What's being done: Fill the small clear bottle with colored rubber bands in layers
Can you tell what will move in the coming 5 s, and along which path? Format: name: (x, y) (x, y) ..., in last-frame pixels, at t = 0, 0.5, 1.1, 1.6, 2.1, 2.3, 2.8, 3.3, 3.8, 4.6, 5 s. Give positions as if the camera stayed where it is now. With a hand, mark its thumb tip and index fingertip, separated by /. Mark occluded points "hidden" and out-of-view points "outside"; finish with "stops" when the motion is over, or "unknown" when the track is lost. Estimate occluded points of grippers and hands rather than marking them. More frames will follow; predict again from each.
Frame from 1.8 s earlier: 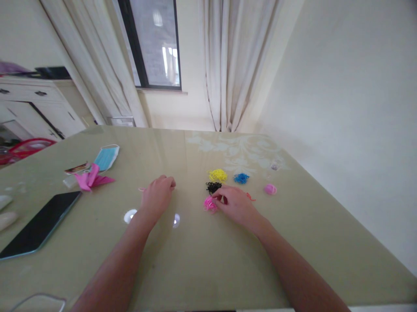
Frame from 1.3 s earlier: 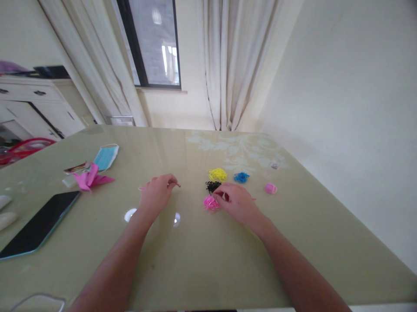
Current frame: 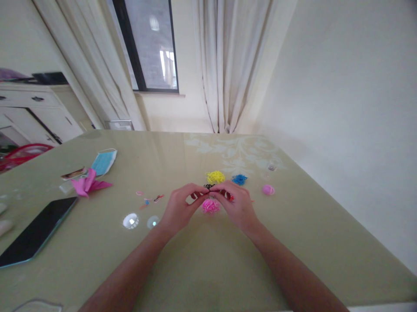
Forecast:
red rubber band: hidden hidden hidden hidden hidden hidden (219, 186) (230, 179) (231, 183) (226, 206) (233, 189)
left hand: (207, 195)/(209, 194) (207, 195)/(208, 195) (211, 196)/(208, 193) (213, 198)/(210, 196) (212, 198)/(208, 196) (212, 197)/(208, 197) (203, 186)/(202, 186) (194, 184)/(200, 181) (164, 193)/(163, 192) (170, 186)/(172, 189) (177, 185)/(178, 189)
right hand: (211, 190)/(209, 192) (212, 190)/(209, 191) (212, 193)/(207, 193) (213, 195)/(210, 197) (214, 195)/(211, 196) (215, 195)/(211, 196) (224, 186)/(222, 186) (232, 178)/(231, 178) (233, 182)/(233, 184) (230, 211)/(235, 209) (234, 188)/(234, 189)

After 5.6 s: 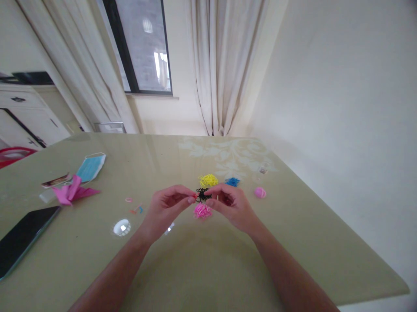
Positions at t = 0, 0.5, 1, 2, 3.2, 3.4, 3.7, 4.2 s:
black rubber band: hidden hidden (161, 200) (194, 192) (219, 192) (211, 186) hidden hidden
red rubber band: (197, 197) (210, 202) (214, 197) (221, 194) hidden hidden hidden hidden
left hand: (194, 198)/(193, 197) (175, 194)/(179, 190) (155, 200)/(159, 197) (194, 195)/(193, 194) (156, 199)/(162, 201) (160, 200)/(164, 204) (166, 196)/(169, 200) (199, 200)/(197, 194)
right hand: (205, 201)/(205, 196) (212, 199)/(209, 197) (217, 193)/(216, 192) (219, 194)/(219, 192) (215, 199)/(217, 204) (212, 188)/(211, 192) (209, 195)/(209, 197) (201, 201)/(198, 195)

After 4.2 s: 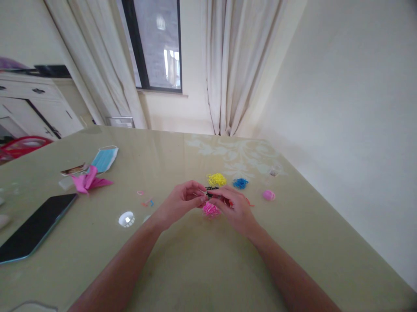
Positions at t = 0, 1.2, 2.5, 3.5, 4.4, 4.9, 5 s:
pink rubber band: (140, 192) (140, 192) (140, 192) hidden (193, 186) (210, 196) (211, 196)
left hand: (210, 198)/(206, 192) (152, 193)/(153, 196) (197, 188)/(195, 186) (136, 191)/(141, 192) (191, 184)/(191, 185) (207, 198)/(208, 197) (207, 198)/(209, 198)
right hand: (210, 199)/(207, 193) (236, 201)/(240, 199) (211, 206)/(206, 205) (229, 212)/(225, 208) (209, 199)/(207, 198) stops

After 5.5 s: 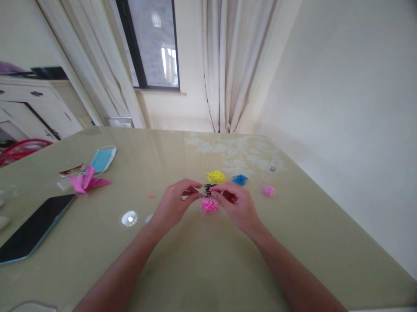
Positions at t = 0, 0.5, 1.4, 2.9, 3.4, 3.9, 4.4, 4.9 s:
blue rubber band: hidden hidden (203, 190) (226, 188) (239, 178) hidden hidden hidden
red rubber band: (151, 197) (151, 197) (151, 197) hidden hidden (199, 188) (206, 194) (210, 199)
left hand: (200, 194)/(202, 189) (169, 192)/(175, 189) (202, 189)/(198, 186) (155, 197)/(160, 197) (170, 188)/(176, 188) (200, 186)/(198, 186) (206, 194)/(204, 193) (208, 197)/(206, 198)
right hand: (213, 193)/(210, 192) (218, 197)/(214, 195) (205, 199)/(205, 191) (228, 192)/(226, 200) (240, 177)/(239, 178) (240, 179)/(239, 180) (210, 195)/(208, 198) (213, 196)/(213, 205)

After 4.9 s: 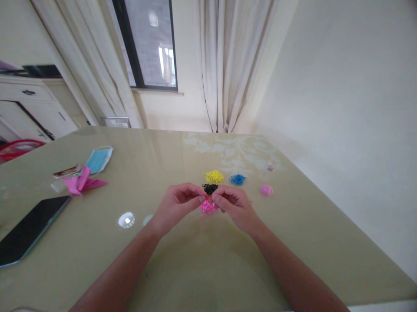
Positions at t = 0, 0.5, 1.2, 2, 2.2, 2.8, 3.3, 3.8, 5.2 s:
small clear bottle: (270, 166) (270, 166) (270, 166) (270, 166) (272, 165) (278, 164) (192, 178) (184, 180) (190, 182)
bunch of pink rubber bands: hidden hidden hidden hidden hidden hidden hidden (207, 204) (214, 191)
red rubber band: (209, 198) (209, 205) (234, 194) hidden hidden hidden hidden hidden hidden
left hand: (207, 197)/(205, 198) (208, 206)/(206, 204) (206, 197)/(206, 199) (199, 194)/(189, 206) (200, 193)/(188, 206) (189, 183)/(195, 183) (196, 185)/(192, 175) (193, 186)/(187, 180) (195, 187)/(191, 181)
right hand: (212, 196)/(212, 206) (213, 203)/(214, 212) (234, 192)/(237, 200) (244, 175)/(253, 188) (273, 161)/(275, 175) (266, 162)/(273, 160) (208, 195)/(209, 177) (203, 211)/(200, 199) (215, 189)/(209, 190)

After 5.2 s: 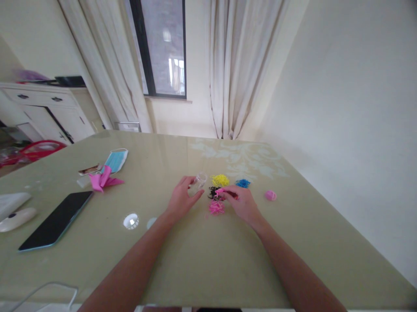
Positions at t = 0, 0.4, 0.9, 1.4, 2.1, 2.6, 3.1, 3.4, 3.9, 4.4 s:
bunch of pink rubber bands: (220, 193) (218, 177) (211, 178) (209, 179) (207, 182) (198, 190) (199, 193) (198, 194) (200, 191) (191, 185)
left hand: (202, 189)/(199, 183) (202, 189)/(200, 182) (200, 189)/(200, 179) (200, 190)/(200, 179) (201, 190)/(200, 180) (202, 190)/(201, 180) (203, 194)/(204, 186) (202, 192)/(203, 182) (205, 190)/(203, 182) (197, 183)/(192, 176)
right hand: (221, 191)/(215, 192) (218, 177)/(214, 178) (212, 177)/(212, 181) (211, 177)/(211, 177) (212, 176)/(210, 179) (214, 178)/(211, 179) (199, 185)/(200, 182) (202, 176)/(201, 179) (207, 175)/(206, 175) (217, 209)/(215, 205)

